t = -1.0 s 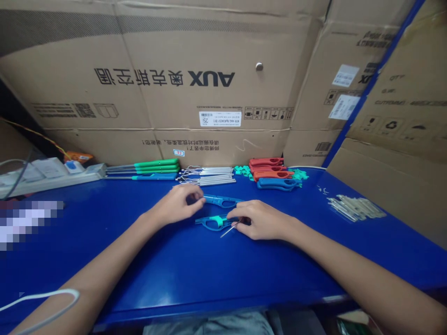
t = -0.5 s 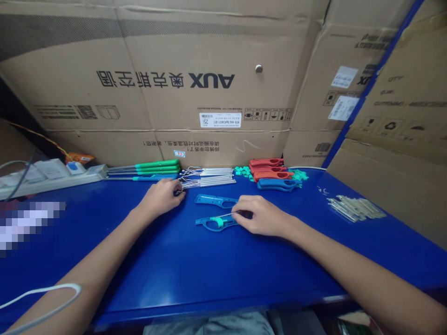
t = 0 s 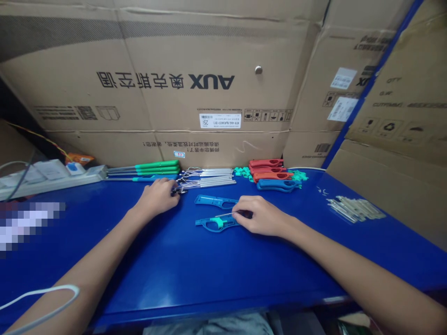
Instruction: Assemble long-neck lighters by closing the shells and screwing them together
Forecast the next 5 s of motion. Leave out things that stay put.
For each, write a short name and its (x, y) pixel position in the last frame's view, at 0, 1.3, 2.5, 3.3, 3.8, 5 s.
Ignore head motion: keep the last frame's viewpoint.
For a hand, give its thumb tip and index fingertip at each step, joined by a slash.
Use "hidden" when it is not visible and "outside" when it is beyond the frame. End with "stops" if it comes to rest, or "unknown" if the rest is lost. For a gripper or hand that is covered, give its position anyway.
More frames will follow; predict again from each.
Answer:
metal lighter neck tube with wires: (209, 184) (208, 189) hidden (222, 202) (239, 196) (203, 192)
small red-handled screwdriver: (235, 213) (236, 214) (253, 196) hidden hidden hidden
left hand: (177, 194)/(177, 188) (186, 204)/(184, 204) unknown
right hand: (236, 214)/(233, 218) (236, 215)/(232, 219) (252, 198)/(250, 198) (240, 201)/(236, 199) (237, 202)/(236, 198) (237, 196)/(241, 193)

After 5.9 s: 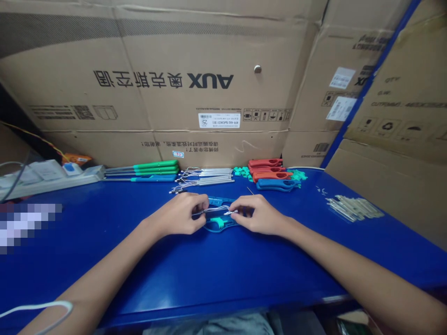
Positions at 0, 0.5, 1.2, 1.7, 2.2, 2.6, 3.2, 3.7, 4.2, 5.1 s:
metal lighter neck tube with wires: (184, 217) (184, 220) (183, 220) (183, 221) (183, 220) (183, 218) (184, 218) (188, 221) (188, 222) (186, 227)
left hand: (202, 216)/(204, 216) (203, 220)/(202, 221) (203, 222)/(204, 222) (204, 221)/(205, 222) (202, 218)/(203, 220) (204, 216)/(204, 218) (203, 214)/(205, 217) (210, 213)/(212, 214) stops
right hand: (233, 216)/(229, 215) (238, 221)/(232, 223) (238, 222)/(231, 224) (239, 222)/(231, 223) (238, 217)/(231, 219) (238, 213)/(232, 216) stops

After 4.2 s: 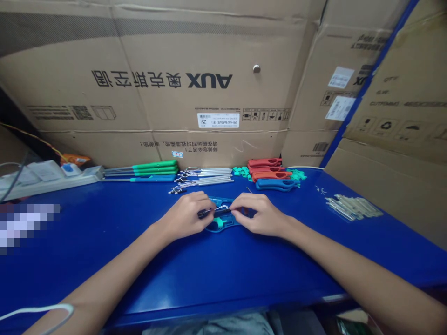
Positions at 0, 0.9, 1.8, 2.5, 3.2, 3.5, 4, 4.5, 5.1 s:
metal lighter neck tube with wires: (187, 222) (186, 227) (184, 223) (180, 228) (178, 222) (178, 223) (177, 224) (177, 222) (179, 221)
left hand: (212, 210)/(215, 215) (212, 212)/(215, 215) (207, 212)/(210, 219) (198, 224)/(197, 224) (194, 222)/(196, 223) (194, 223)/(195, 224) (190, 226)/(192, 224) (193, 226)/(194, 223) (217, 221)/(215, 216)
right hand: (236, 212)/(230, 213) (236, 211)/(230, 213) (237, 212)/(231, 214) (236, 218)/(231, 220) (235, 216)/(231, 221) (236, 217)/(231, 221) (231, 218)/(226, 222) (233, 219)/(226, 220) (236, 220)/(230, 222)

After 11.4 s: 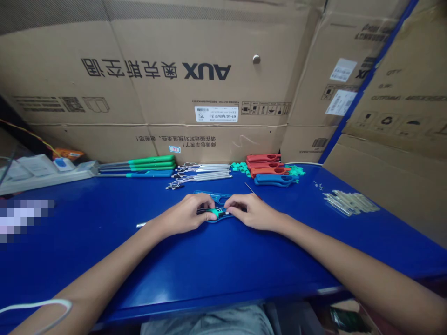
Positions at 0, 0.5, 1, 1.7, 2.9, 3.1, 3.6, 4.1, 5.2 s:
metal lighter neck tube with wires: (172, 219) (172, 218) (173, 219) (174, 218) (175, 218) (175, 219) (176, 218) (177, 215) (179, 213)
left hand: (217, 216)/(215, 213) (220, 218)/(215, 213) (218, 214)/(215, 214) (211, 210)/(210, 216) (214, 216)/(212, 216) (212, 216)/(210, 216) (203, 219)/(207, 219) (202, 219)/(203, 215) (203, 211)/(206, 213)
right hand: (230, 209)/(224, 212) (228, 213)/(226, 213) (229, 220)/(227, 220) (230, 219)/(227, 217) (228, 222)/(221, 214) (228, 222)/(220, 215) (228, 223)/(221, 216) (230, 220)/(223, 214) (232, 220)/(226, 213)

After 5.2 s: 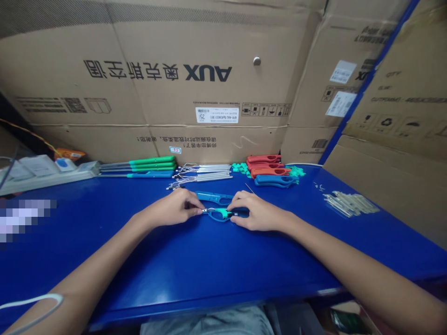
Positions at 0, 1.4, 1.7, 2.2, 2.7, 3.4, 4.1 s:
left hand: (203, 212)/(207, 214) (205, 217)/(202, 213) (206, 215)/(202, 215) (211, 215)/(215, 208) (213, 213)/(215, 213) (212, 211)/(211, 216) (214, 215)/(212, 217)

